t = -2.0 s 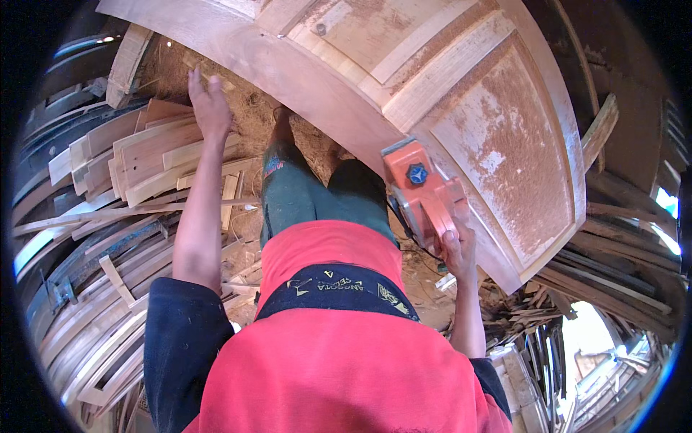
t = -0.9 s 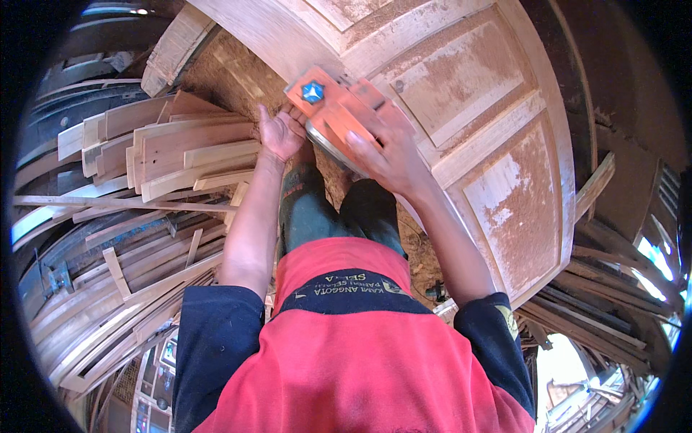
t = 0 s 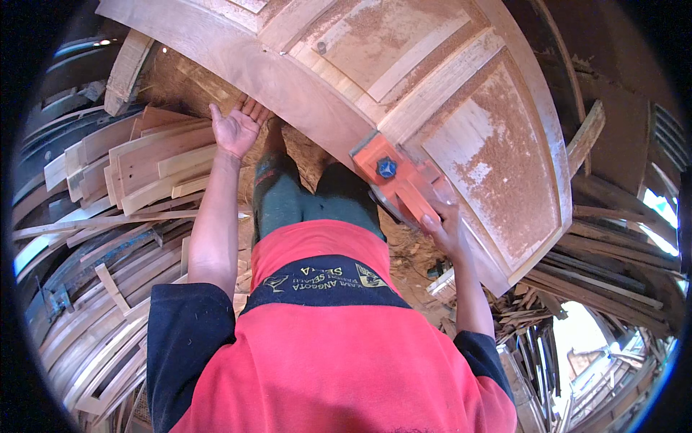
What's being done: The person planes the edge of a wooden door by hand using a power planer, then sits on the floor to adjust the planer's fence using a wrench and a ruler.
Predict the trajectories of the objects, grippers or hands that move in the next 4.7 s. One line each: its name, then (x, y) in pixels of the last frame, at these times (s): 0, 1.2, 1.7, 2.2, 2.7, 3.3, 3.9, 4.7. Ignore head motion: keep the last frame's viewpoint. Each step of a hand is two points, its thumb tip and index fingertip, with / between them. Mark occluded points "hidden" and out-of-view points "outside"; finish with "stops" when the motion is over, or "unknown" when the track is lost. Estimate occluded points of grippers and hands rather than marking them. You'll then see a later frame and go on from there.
orange electric planer: (402, 186) (393, 193) (459, 284) (411, 216) (378, 186) (285, 109) (204, 61) (136, 26)
left hand: (209, 103)/(250, 91) (245, 79)/(225, 58) (316, 133)/(305, 95) (239, 186)/(232, 180) (226, 234)/(229, 236) (209, 236)/(215, 233) (211, 242)/(219, 239) (145, 164)/(155, 160)
right hand: (421, 218)/(420, 213) (383, 245)/(397, 206) (477, 297)/(467, 295) (423, 238)/(422, 222) (390, 213)/(392, 198) (278, 124)/(288, 102) (178, 64)/(208, 62) (111, 30)/(133, 25)

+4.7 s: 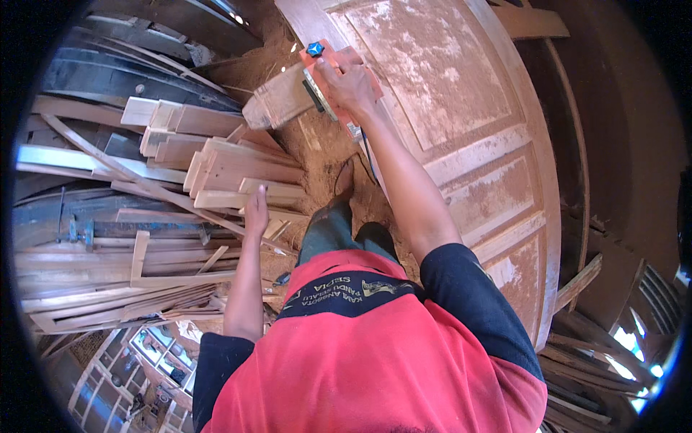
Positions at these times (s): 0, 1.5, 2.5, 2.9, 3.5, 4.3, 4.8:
orange electric planer: (335, 81) outside (456, 310) (441, 317) (400, 312) (331, 253) (305, 257)
left hand: (260, 191)/(263, 188) (273, 86)/(267, 87) (364, 60)/(354, 35) (392, 103)/(390, 83) (391, 230)/(389, 230) (415, 249)/(416, 244) (385, 248)/(386, 244)
right hand: (316, 64)/(326, 70) outside (477, 336)/(467, 327) (448, 336)/(442, 332) (387, 334)/(390, 327) (317, 270)/(319, 266) (295, 273)/(294, 263)

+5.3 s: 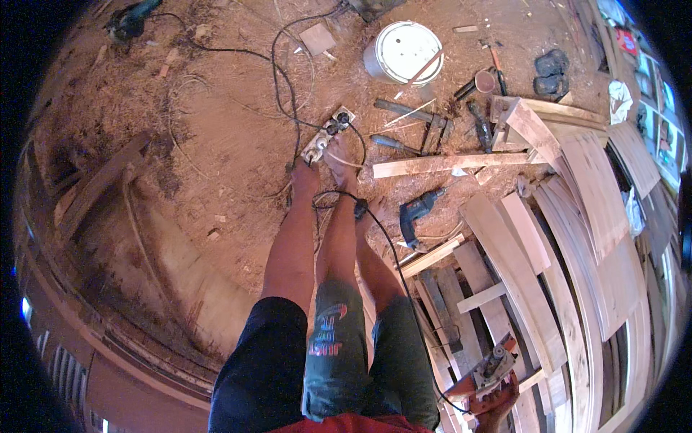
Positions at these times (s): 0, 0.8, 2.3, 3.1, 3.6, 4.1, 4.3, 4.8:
orange electric planer: (487, 377) (504, 353) hidden hidden hidden hidden hidden hidden
white plug on black power cord: (310, 156) (309, 146) hidden hidden hidden hidden (612, 26) (577, 26)
left hand: (312, 164)/(300, 157) (305, 161)/(299, 150) (677, 237)/(671, 195) unknown
right hand: (517, 380)/(507, 368) (534, 358)/(523, 345) unknown

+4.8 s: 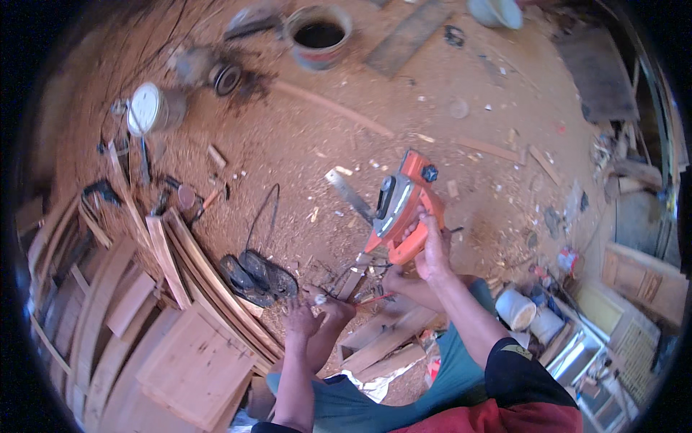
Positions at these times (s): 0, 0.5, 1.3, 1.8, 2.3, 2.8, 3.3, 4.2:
orange electric planer: (402, 208) (318, 231) (317, 411) (325, 365) (341, 329) (338, 330) (352, 354) (347, 364)
steel try square with green handle: (353, 198) (353, 198) (353, 198) (353, 198) (353, 198) (353, 198) (355, 199) (367, 297)
left hand: (322, 316)/(303, 296) (301, 322)/(281, 306) (290, 415)/(310, 391) (299, 414)/(282, 376) (303, 386)/(291, 352) (307, 370)/(287, 347) (374, 361)/(360, 371) (359, 365)/(345, 369)
right hand: (421, 215)/(418, 211) (354, 252)/(350, 247) (344, 395)/(339, 396) (364, 384)/(348, 360) (362, 350)/(358, 329) (397, 217)/(410, 201) (382, 220)/(401, 200) (460, 302)/(446, 290)

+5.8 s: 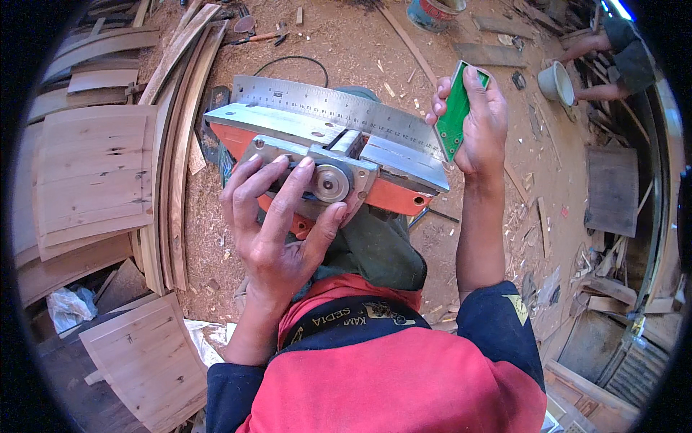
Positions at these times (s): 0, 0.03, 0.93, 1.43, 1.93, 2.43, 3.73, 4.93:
steel try square with green handle: (362, 115) (363, 115) (356, 115) (398, 72) (415, 142) (426, 124) stops
left hand: (332, 207)/(309, 167) (332, 207)/(308, 167) (330, 204)/(313, 160) (323, 202)/(303, 154) (313, 202)/(277, 129) (282, 192)/(251, 101) (305, 204)/(248, 133) (332, 211)/(282, 145)
right hand: (473, 70)/(459, 78) (472, 70)/(458, 78) (455, 64)/(444, 71) (473, 88)/(461, 87) (437, 153)/(445, 159) (375, 208)/(363, 189) (384, 174)/(380, 167) (447, 119)/(443, 116)

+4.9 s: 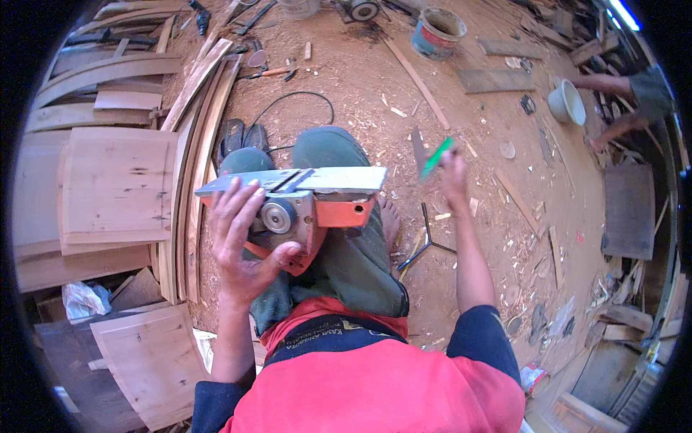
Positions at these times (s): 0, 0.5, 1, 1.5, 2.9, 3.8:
steel try square with green handle: (425, 157) (373, 128) (325, 160) (329, 159) (326, 158) (314, 171)
left hand: (302, 245)/(260, 189) (288, 253)/(246, 218) (280, 257)/(239, 229) (282, 256)/(239, 229) (279, 249)/(229, 227) (280, 249)/(231, 225)
right hand: (443, 154)/(440, 150) (461, 76)/(452, 73) (391, 73)/(388, 85) (384, 76)/(379, 83) (382, 79)/(380, 85) (377, 69)/(368, 80)

